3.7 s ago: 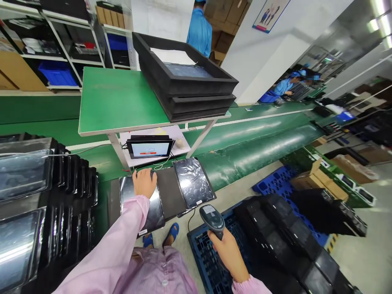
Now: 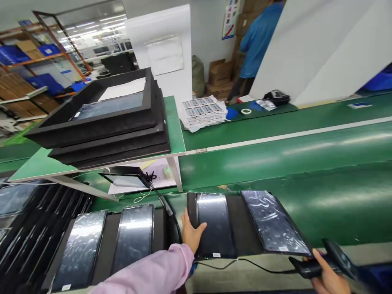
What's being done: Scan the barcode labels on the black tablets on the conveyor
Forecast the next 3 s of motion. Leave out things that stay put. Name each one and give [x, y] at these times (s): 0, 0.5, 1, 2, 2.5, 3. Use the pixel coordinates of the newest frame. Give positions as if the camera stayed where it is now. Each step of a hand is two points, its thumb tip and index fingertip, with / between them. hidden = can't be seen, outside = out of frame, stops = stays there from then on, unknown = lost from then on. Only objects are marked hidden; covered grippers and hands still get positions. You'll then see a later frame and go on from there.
handheld barcode scanner: [337, 261] [249, 285] outside outside outside outside
black foam tray with two tablets: [243, 224] [234, 223] stops
left hand: [203, 223]/[185, 208] [205, 248]/[199, 233] [74, 243]/[76, 232] [68, 252]/[77, 236] [68, 252]/[76, 237] [63, 256]/[75, 241]

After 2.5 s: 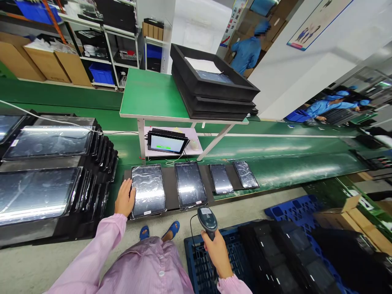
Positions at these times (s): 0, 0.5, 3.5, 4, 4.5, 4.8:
handheld barcode scanner: [208, 221] [174, 232] hidden hidden hidden [207, 228]
right hand: [203, 230]/[204, 230] [162, 251]/[164, 247] unknown

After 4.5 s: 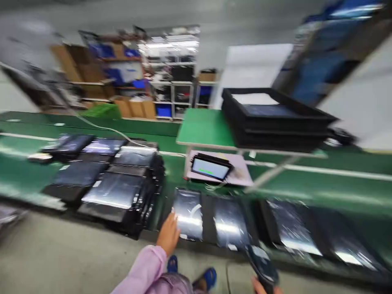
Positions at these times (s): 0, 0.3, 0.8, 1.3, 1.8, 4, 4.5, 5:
handheld barcode scanner: hidden [258, 282] [246, 267] [217, 261] [190, 256] hidden hidden [267, 261]
black foam tray with two tablets: [208, 219] [208, 219] [208, 219] [208, 219] [208, 219] hidden [345, 206] [345, 206]

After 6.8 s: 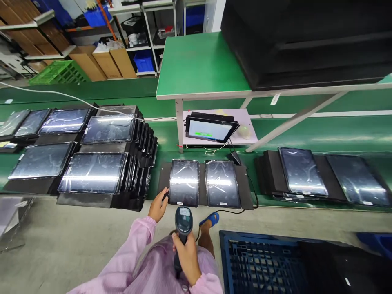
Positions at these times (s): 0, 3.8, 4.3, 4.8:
handheld barcode scanner: [183, 221] hidden hidden [236, 218]

